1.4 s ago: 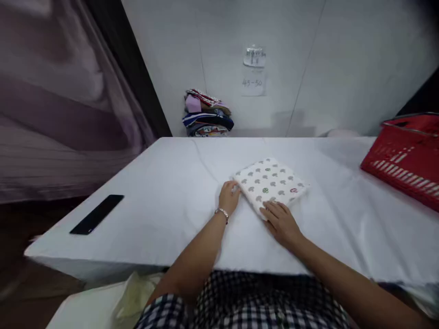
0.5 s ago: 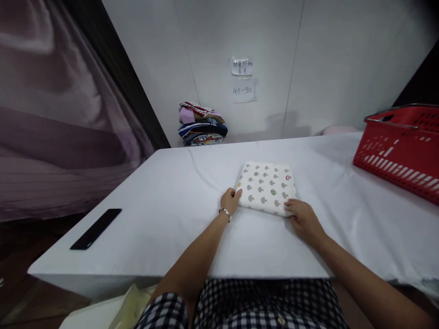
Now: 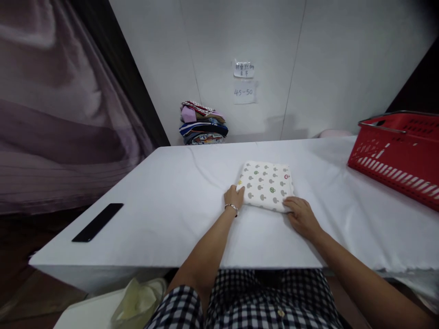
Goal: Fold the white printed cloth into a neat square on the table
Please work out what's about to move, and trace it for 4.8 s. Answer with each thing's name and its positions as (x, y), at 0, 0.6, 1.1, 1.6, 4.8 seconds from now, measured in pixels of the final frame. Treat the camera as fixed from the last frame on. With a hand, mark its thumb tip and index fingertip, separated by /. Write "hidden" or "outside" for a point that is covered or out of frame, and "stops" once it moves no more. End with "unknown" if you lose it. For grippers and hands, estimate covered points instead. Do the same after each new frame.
right hand: (292, 212)/(283, 204) (288, 201)/(285, 194) (257, 205)/(255, 193) (257, 204)/(255, 193) (257, 205)/(255, 197)

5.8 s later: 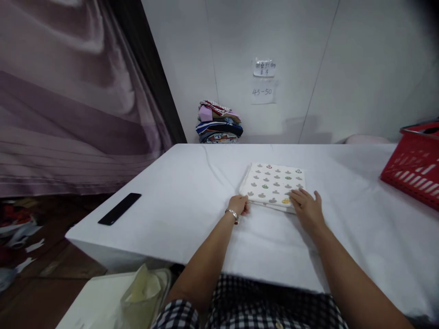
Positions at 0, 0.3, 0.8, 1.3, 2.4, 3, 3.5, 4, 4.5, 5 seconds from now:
right hand: (291, 199)/(286, 194) (279, 206)/(276, 195) (280, 207)/(278, 196) (280, 207)/(277, 196) (279, 207)/(276, 195) (278, 207)/(276, 195) (280, 207)/(275, 195) (280, 207)/(275, 195) stops

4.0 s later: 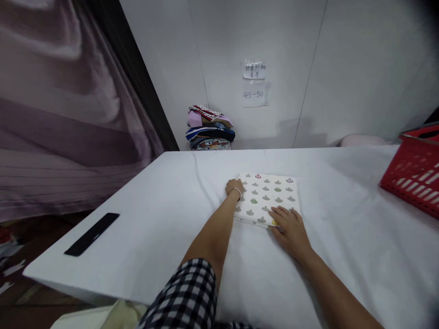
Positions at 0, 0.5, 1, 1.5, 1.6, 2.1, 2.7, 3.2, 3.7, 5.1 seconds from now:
left hand: (239, 180)/(237, 184) (241, 176)/(237, 181) (240, 181)/(237, 181) (241, 202)/(231, 194) (242, 205)/(233, 197) (245, 217)/(246, 218) (244, 216)/(247, 210) (246, 215)/(250, 212) (245, 216)/(250, 213) (245, 215)/(245, 216)
right hand: (273, 227)/(268, 213) (273, 226)/(268, 213) (277, 224)/(270, 211) (283, 227)/(268, 215) (277, 233)/(264, 220) (268, 236)/(263, 225) (250, 225)/(256, 222) (252, 220)/(256, 223) (250, 220)/(254, 226) (245, 237)/(243, 232)

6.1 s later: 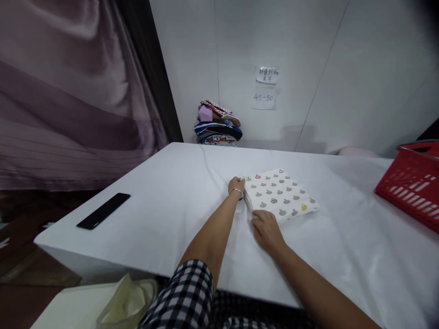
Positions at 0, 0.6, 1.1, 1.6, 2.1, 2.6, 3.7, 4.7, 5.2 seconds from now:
left hand: (244, 181)/(243, 183) (242, 183)/(240, 180) (249, 207)/(246, 197) (270, 211)/(272, 209) (269, 209)/(270, 209) (269, 215)/(270, 212) (266, 213)/(267, 211) (257, 203)/(255, 198) (260, 204)/(259, 206)
right hand: (257, 225)/(251, 225) (260, 225)/(253, 228) (302, 225)/(296, 228) (286, 214)/(282, 212) (288, 216)/(284, 216) (285, 219)/(282, 215) (284, 222)/(282, 217) (283, 220)/(277, 213) (287, 218)/(282, 220)

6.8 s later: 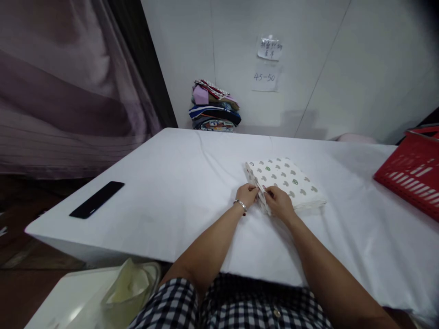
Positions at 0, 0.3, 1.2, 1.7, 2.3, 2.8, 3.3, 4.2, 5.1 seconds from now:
left hand: (258, 189)/(258, 191) (260, 190)/(259, 194) (259, 190)/(258, 195) (264, 194)/(261, 197) (260, 194)/(259, 199) (261, 185)/(259, 197) (262, 191)/(260, 201) (262, 187)/(254, 196) (256, 191)/(252, 190)
right hand: (265, 194)/(264, 194) (263, 193)/(264, 193) (266, 192)/(268, 193) (268, 191)/(268, 192) (267, 192)/(267, 192) (260, 196)/(260, 195) (277, 192)/(274, 187) (258, 201)/(259, 187) (267, 196)/(263, 184)

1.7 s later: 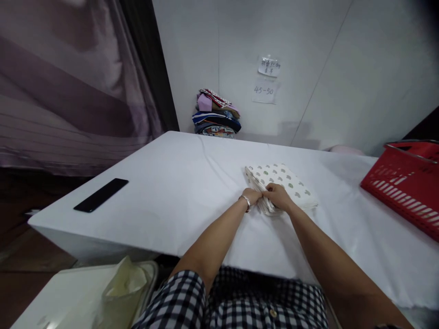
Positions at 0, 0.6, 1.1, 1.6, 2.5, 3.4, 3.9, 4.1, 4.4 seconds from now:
left hand: (262, 196)/(259, 198) (258, 196)/(257, 200) (259, 187)/(258, 198) (260, 193)/(258, 202) (260, 189)/(253, 197) (255, 193)/(251, 192) (259, 196)/(254, 194) stops
right hand: (265, 192)/(266, 194) (265, 193)/(265, 194) (259, 196)/(258, 196) (274, 194)/(272, 189) (256, 202)/(257, 189) (265, 197)/(261, 186) stops

